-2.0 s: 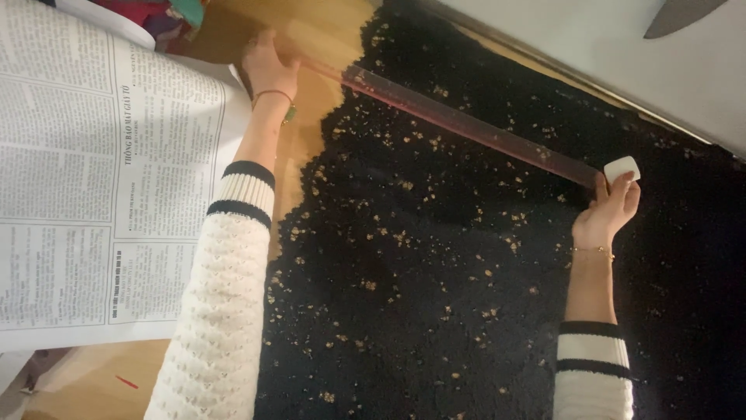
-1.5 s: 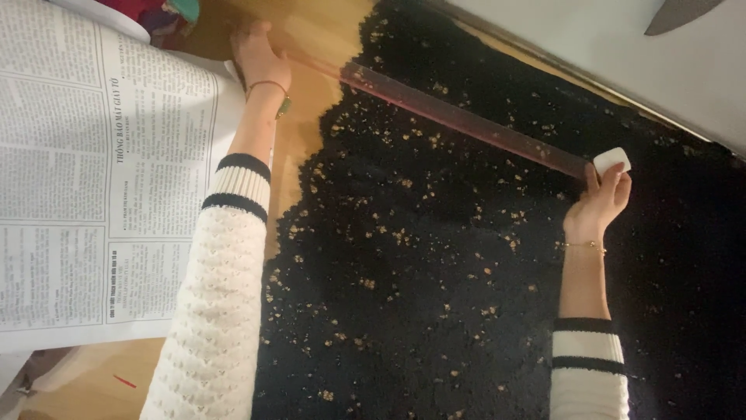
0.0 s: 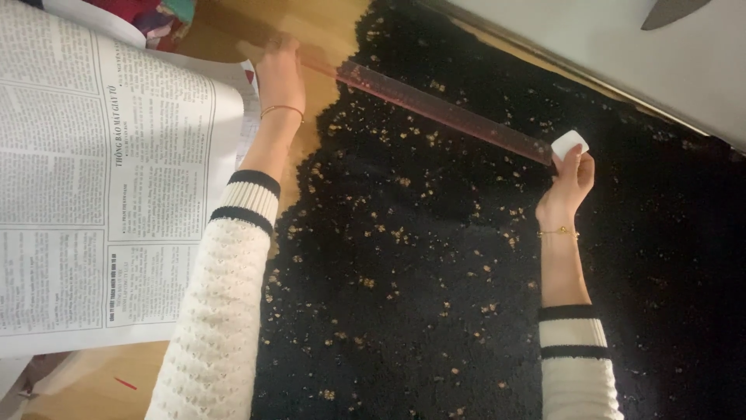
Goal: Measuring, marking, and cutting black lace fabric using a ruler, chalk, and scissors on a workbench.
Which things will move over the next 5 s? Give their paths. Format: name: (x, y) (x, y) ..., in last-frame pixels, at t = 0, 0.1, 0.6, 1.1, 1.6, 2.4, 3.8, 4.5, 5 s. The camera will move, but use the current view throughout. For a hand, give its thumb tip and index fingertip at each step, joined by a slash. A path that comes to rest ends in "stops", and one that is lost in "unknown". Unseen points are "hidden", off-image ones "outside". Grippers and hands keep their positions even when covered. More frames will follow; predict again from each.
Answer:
translucent red ruler: (385, 89) (386, 88) (385, 88) (379, 85) (371, 86) (380, 88) (535, 254) (465, 341) (490, 355)
white tailor's chalk: (569, 146) (569, 146) (561, 147) (575, 159) (550, 186) outside outside outside outside
left hand: (289, 53)/(296, 54) (288, 54)/(296, 51) (280, 59)/(292, 45) (494, 146)/(508, 138) (513, 169)/(536, 155) (433, 124)/(423, 97) outside (483, 305)/(484, 298) (500, 326)/(506, 275)
right hand: (581, 148)/(570, 160) (578, 146)/(569, 159) (571, 146)/(561, 154) (581, 157)/(587, 156) (558, 176)/(561, 172) (513, 417)/(513, 409) outside outside outside

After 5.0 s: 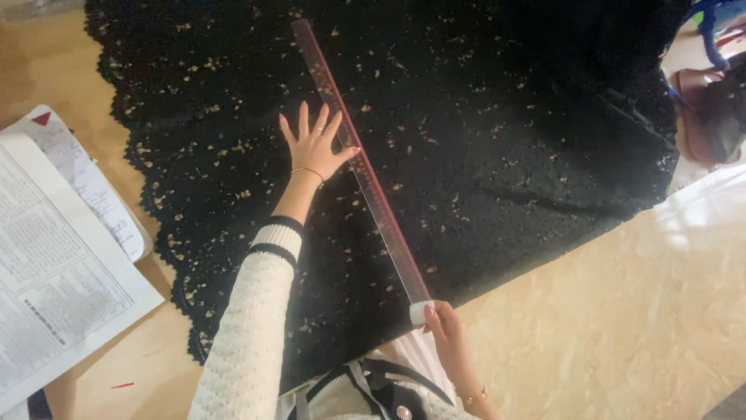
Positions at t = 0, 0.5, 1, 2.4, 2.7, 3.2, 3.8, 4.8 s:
white tailor's chalk: (421, 312) (447, 340) (439, 344) (329, 25) (320, 27) (410, 198) (395, 207) (445, 318)
left hand: (360, 146)/(339, 111) (365, 168)/(340, 109) (364, 166)/(338, 108) (349, 133)/(326, 75) (351, 136)/(327, 75) (350, 135)/(347, 109) (396, 252)/(380, 204) (411, 291)/(394, 239)
right hand: (428, 307)/(419, 312) (454, 338)/(449, 340) (446, 341)/(441, 343) (331, 25)/(333, 10) (325, 31)/(322, 17) (413, 198)/(406, 186) (400, 213)/(398, 200) (448, 317)/(438, 303)

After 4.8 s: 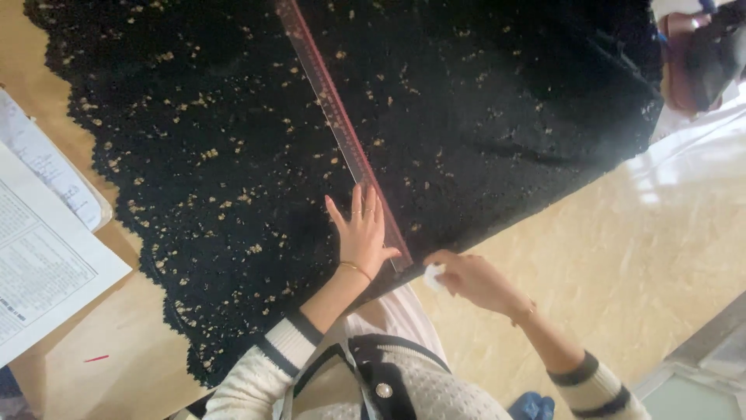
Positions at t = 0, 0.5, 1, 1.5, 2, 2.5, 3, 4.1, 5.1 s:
translucent red ruler: (342, 128) (314, 78) (299, 54) (296, 41) (297, 39) (303, 48) (307, 52) (288, 45) (367, 114)
white tailor's chalk: (434, 276) (406, 211) (368, 159) (361, 151) (362, 144) outside outside (362, 153) (401, 209)
left hand: (398, 252)/(379, 200) (361, 155)/(330, 103) (309, 66)/(277, 11) (301, 42)/outside (303, 39)/outside outside outside (330, 197)/(335, 191) (350, 275)/(346, 264)
right hand: (436, 275)/(425, 262) (412, 215)/(406, 199) (377, 163)/(371, 146) (368, 155)/(363, 140) (370, 148)/(365, 132) outside outside (368, 151)/(355, 156) (408, 212)/(406, 214)

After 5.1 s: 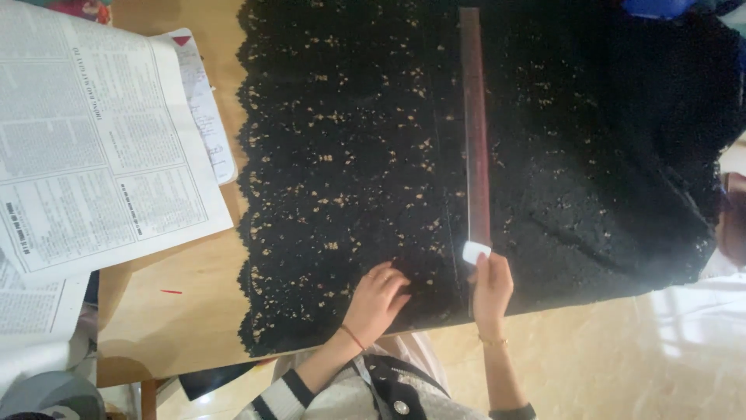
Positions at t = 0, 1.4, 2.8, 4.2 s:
translucent red ruler: (477, 163) (448, 232) (564, 188) (598, 173)
white tailor's chalk: (476, 252) (640, 228) (553, 197) (596, 195)
left hand: (410, 296)/(409, 284) (407, 263)/(395, 276) (326, 281)/(313, 272) (431, 277)/(406, 245)
right hand: (483, 256)/(478, 258) (635, 233)/(631, 230) (561, 194)/(560, 197) (607, 199)/(611, 194)

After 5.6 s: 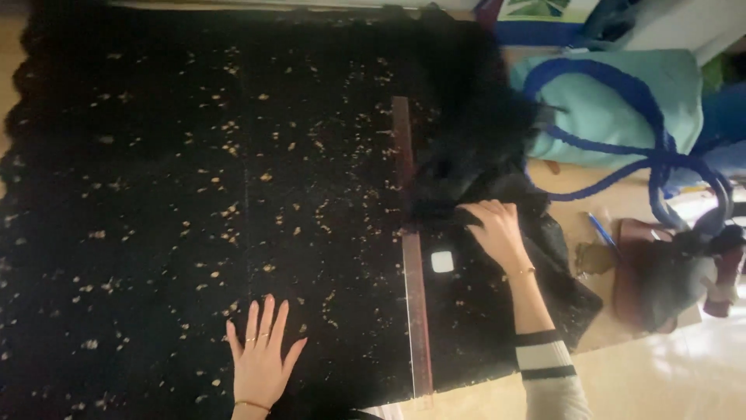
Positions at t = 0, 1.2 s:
black lace fabric: (274, 210) (265, 192)
right hand: (475, 222)/(465, 207) (448, 102)/(444, 100)

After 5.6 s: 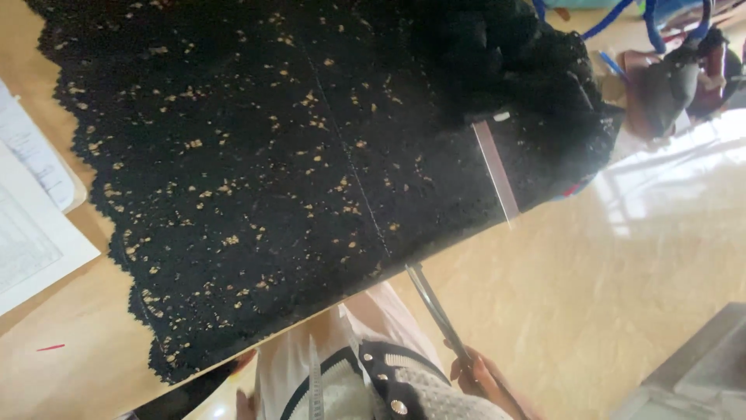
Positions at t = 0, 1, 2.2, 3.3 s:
large metal scissors: (455, 338) (455, 352) (442, 344) (423, 317)
left hand: (243, 374)/(246, 378) (385, 292)/(389, 284) (388, 292)/(389, 280) (389, 286)/(392, 274)
right hand: (472, 345)/(439, 333) (471, 366)/(445, 352) (459, 357)/(430, 340) (423, 329)/(411, 306)

